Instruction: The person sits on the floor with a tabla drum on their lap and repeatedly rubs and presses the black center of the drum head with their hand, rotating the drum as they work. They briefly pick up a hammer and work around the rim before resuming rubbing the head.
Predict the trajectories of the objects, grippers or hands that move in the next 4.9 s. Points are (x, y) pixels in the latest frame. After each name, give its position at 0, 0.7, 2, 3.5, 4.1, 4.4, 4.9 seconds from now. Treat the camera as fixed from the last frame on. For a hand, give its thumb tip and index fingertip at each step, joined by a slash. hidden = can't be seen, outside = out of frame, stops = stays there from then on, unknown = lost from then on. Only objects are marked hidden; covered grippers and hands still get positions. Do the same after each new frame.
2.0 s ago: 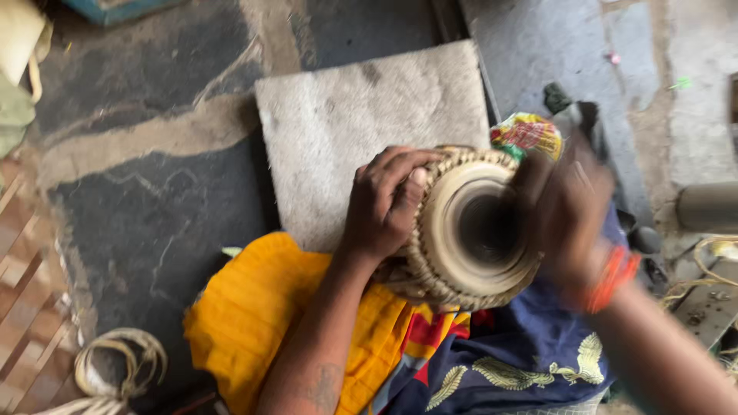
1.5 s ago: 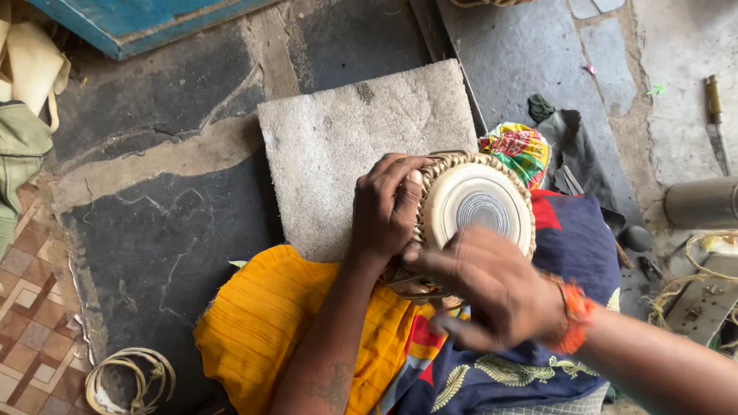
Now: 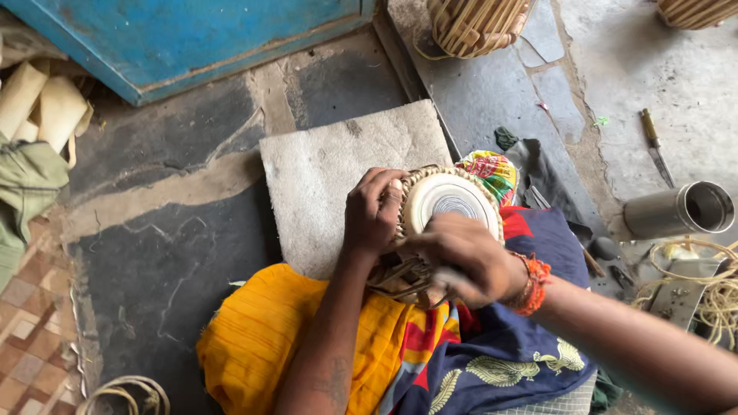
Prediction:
small tabla drum with braided rim and black center: (441, 233) (435, 236) (434, 239) (413, 233) (419, 227) (419, 223) (405, 239)
left hand: (394, 185)/(401, 174) (389, 181)/(398, 174) (390, 182)/(397, 174) (373, 179)/(383, 171) (372, 182)/(380, 174) (381, 191)/(382, 174) (373, 180)/(371, 175)
right hand: (444, 186)/(450, 172) (450, 195)/(452, 189) (413, 184)/(416, 158) (416, 207)/(422, 175) (404, 232)/(396, 195) (399, 232)/(395, 207) (403, 206)/(409, 179)

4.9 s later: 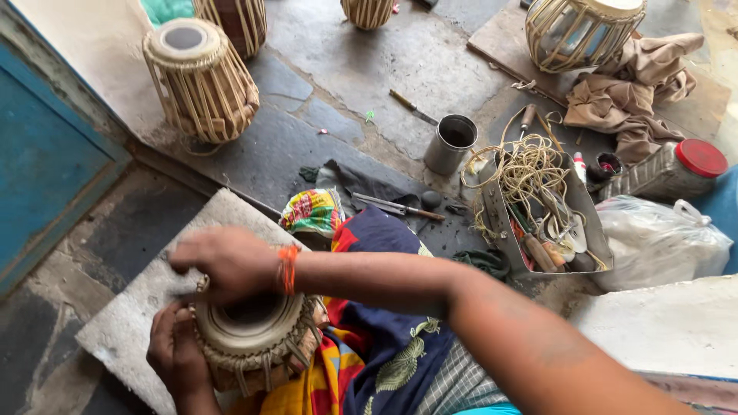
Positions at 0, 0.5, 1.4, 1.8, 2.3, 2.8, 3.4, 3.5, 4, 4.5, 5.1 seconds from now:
small tabla drum with braided rim and black center: (256, 329) (253, 312) (270, 320) (263, 317) (268, 321) (266, 313) (259, 315) (255, 322) (265, 338) (245, 327) (226, 323)
left hand: (180, 308)/(184, 301) (181, 310)/(186, 301) (177, 313)/(192, 299) (180, 319)/(194, 302) (182, 314)/(189, 301) (186, 317)/(195, 298) (174, 320)/(184, 304) (173, 321)/(180, 307) (243, 310)/(193, 295) (196, 268)/(196, 239) (237, 262)/(233, 260)
right hand: (198, 322)/(185, 296) (192, 362)/(185, 324) (212, 340)/(199, 316) (200, 357)/(194, 331) (228, 319)/(217, 298) (218, 336)/(199, 308) (190, 353)/(164, 334) (184, 330)/(160, 302) (171, 286)/(136, 257) (273, 367)/(265, 275) (254, 355)/(239, 257)

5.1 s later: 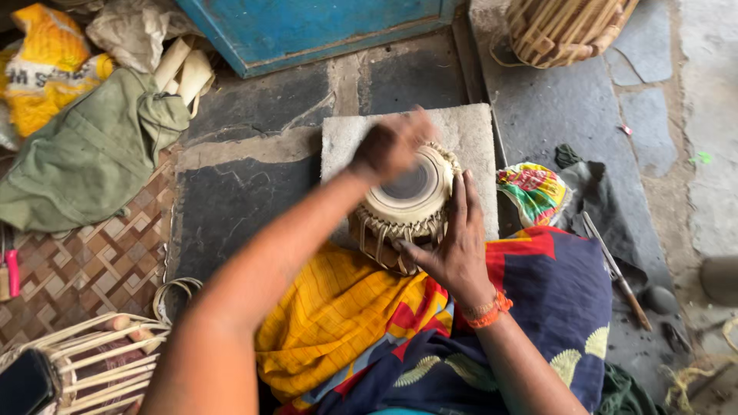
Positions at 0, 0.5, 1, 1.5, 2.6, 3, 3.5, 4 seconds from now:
small tabla drum with braided rim and black center: (406, 205) (407, 199) (407, 203) (405, 207) (428, 220) (410, 211) (413, 203) (416, 199)
left hand: (452, 174)/(451, 169) (426, 172)/(436, 158) (433, 173)/(440, 177) (452, 159)/(450, 143) (477, 199)/(467, 196) (454, 143)/(446, 140) (465, 137)/(467, 136) (478, 155)/(474, 146)
right hand: (399, 241)/(458, 173) (398, 243)/(459, 173) (401, 247)/(457, 178) (404, 246)/(463, 179) (473, 253)/(476, 182) (409, 252)/(463, 185) (418, 233)/(464, 166) (423, 238)/(470, 173)

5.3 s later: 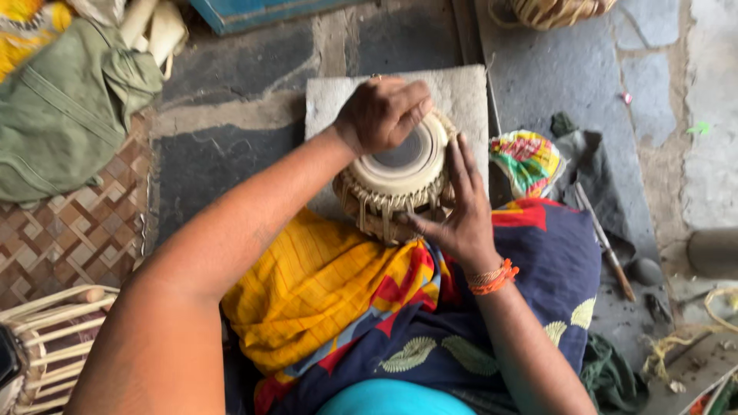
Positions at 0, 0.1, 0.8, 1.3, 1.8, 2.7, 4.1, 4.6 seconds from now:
small tabla drum with braided rim and black center: (397, 175) (398, 171) (409, 175) (400, 182) (393, 188) (393, 179) (393, 187) (377, 189)
left hand: (435, 115)/(429, 111) (439, 127)/(443, 127) (460, 126)/(469, 118) (456, 160)/(457, 155) (445, 159)/(445, 149) (474, 155)/(474, 148) (475, 172)/(476, 154) (466, 260)/(442, 188)
right hand: (401, 214)/(454, 137) (403, 214)/(457, 137) (410, 222)/(464, 147) (409, 233)/(457, 159) (409, 231)/(460, 158) (418, 226)/(463, 159) (413, 237)/(460, 161) (486, 273)/(468, 267)

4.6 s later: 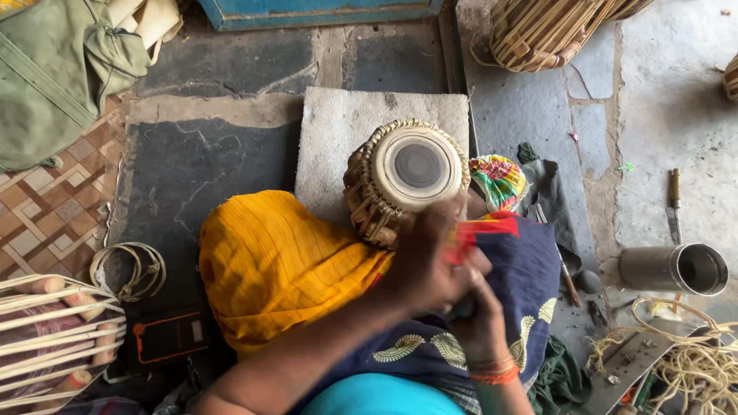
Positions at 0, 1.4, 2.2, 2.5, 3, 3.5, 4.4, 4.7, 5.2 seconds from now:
small tabla drum with braided rim and black center: (406, 182) (400, 188) (429, 181) (418, 178) (408, 165) (418, 173) stops
smooth black polishing stone: (464, 307) hidden (477, 125) (479, 144) (472, 145) (464, 147) hidden hidden hidden
left hand: (481, 249)/(466, 185) (398, 225)/(380, 137) (440, 223)/(419, 132) (438, 228)/(422, 134) (438, 218)/(414, 127) (441, 224)/(421, 135) (439, 224)/(422, 132) (437, 221)/(419, 130) (441, 221)/(418, 126)
right hand: (473, 274)/(456, 269) (406, 156)/(412, 143) (462, 133)/(468, 128) (480, 132)/(472, 124) (458, 138)/(454, 112) (464, 143)/(455, 115) (457, 135)/(456, 96) (452, 137)/(452, 102) (453, 133)/(453, 101)

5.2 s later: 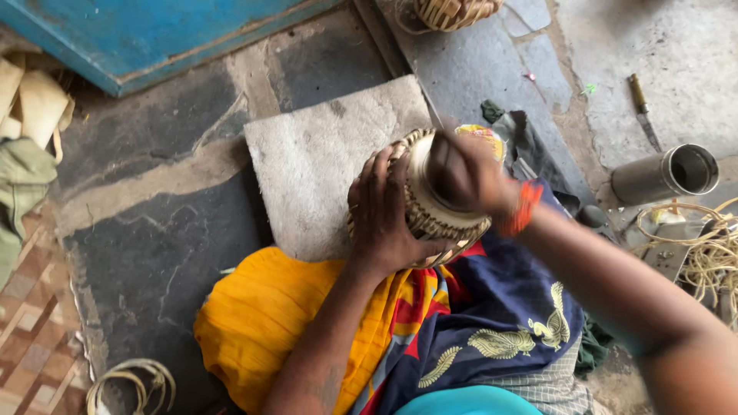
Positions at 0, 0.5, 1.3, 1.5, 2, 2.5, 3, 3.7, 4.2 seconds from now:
left hand: (459, 240)/(403, 152) (453, 244)/(402, 155) (454, 237)/(400, 150) (453, 239)/(400, 154) (448, 238)/(399, 153) (444, 240)/(391, 152) (439, 240)/(390, 157) stops
right hand: (440, 143)/(428, 107) (437, 154)/(419, 118) (435, 133)/(417, 103) (418, 160)/(418, 147) (427, 127)/(421, 109) (406, 166)/(404, 146) (410, 125)/(405, 114) (418, 132)/(406, 119) (405, 161)/(398, 140)

